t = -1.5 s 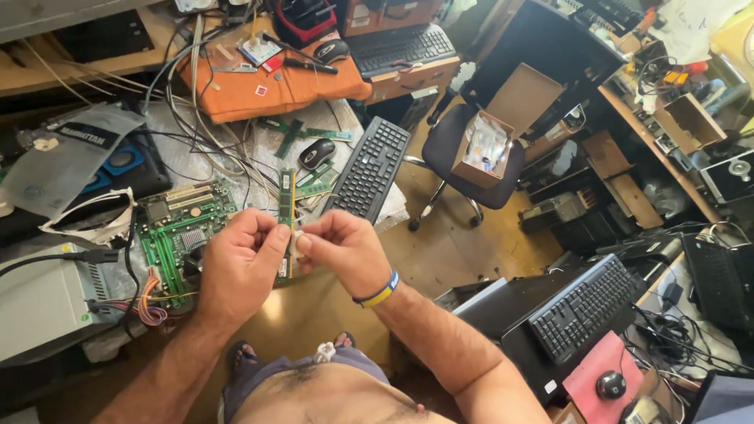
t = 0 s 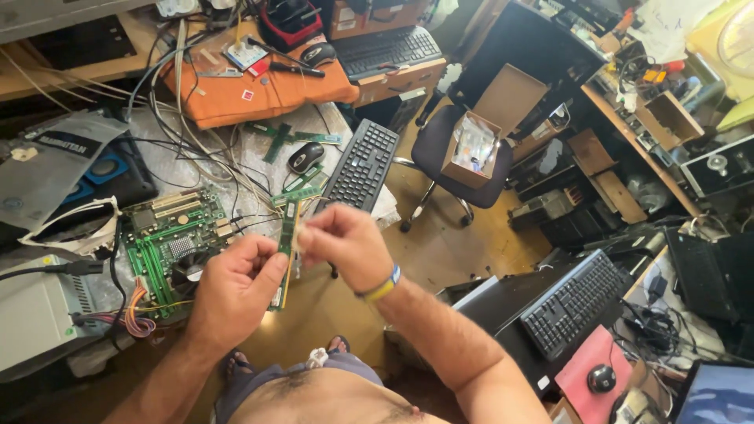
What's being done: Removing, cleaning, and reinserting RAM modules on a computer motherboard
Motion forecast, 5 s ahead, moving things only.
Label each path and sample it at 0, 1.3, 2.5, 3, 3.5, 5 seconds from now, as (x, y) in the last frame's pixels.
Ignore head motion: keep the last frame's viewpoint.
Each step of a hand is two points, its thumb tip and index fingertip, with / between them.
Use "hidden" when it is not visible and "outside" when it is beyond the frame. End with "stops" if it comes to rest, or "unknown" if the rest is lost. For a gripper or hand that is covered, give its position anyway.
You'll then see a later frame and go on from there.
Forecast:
small white eraser: (299, 230) (313, 230) (296, 262) (296, 261) (315, 203) (290, 288)
left hand: (285, 258)/(285, 267) (288, 277)/(291, 278) (284, 255)/(287, 258) (287, 251)/(293, 258) (294, 260)/(297, 267) (278, 254)/(283, 261)
right hand: (301, 232)/(308, 229) (315, 232)/(324, 230) (295, 267)/(307, 267) (297, 262)/(303, 257) (314, 210)/(318, 207) (288, 283)/(293, 274)

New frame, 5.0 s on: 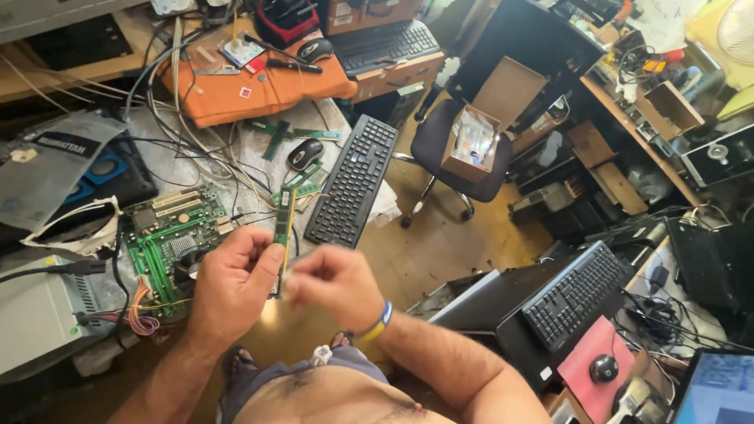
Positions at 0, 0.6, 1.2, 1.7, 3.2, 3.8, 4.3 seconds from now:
green RAM module: (282, 243) (281, 245) (282, 248) (280, 248) (249, 234) (239, 232) (248, 236)
small white eraser: (289, 279) (297, 201) (293, 249) (297, 195) (334, 275) (286, 269) (272, 263)
left hand: (276, 245)/(282, 252) (278, 251)/(282, 254) (277, 255)/(280, 257) (275, 253)/(278, 257) (253, 245)/(254, 257) (242, 239)/(238, 259) (249, 245)/(243, 261)
right hand: (287, 274)/(292, 265) (297, 212)/(310, 219) (296, 245)/(307, 244) (295, 207)/(303, 208) (339, 273)/(336, 262) (293, 272)/(290, 257) (273, 275)/(276, 264)

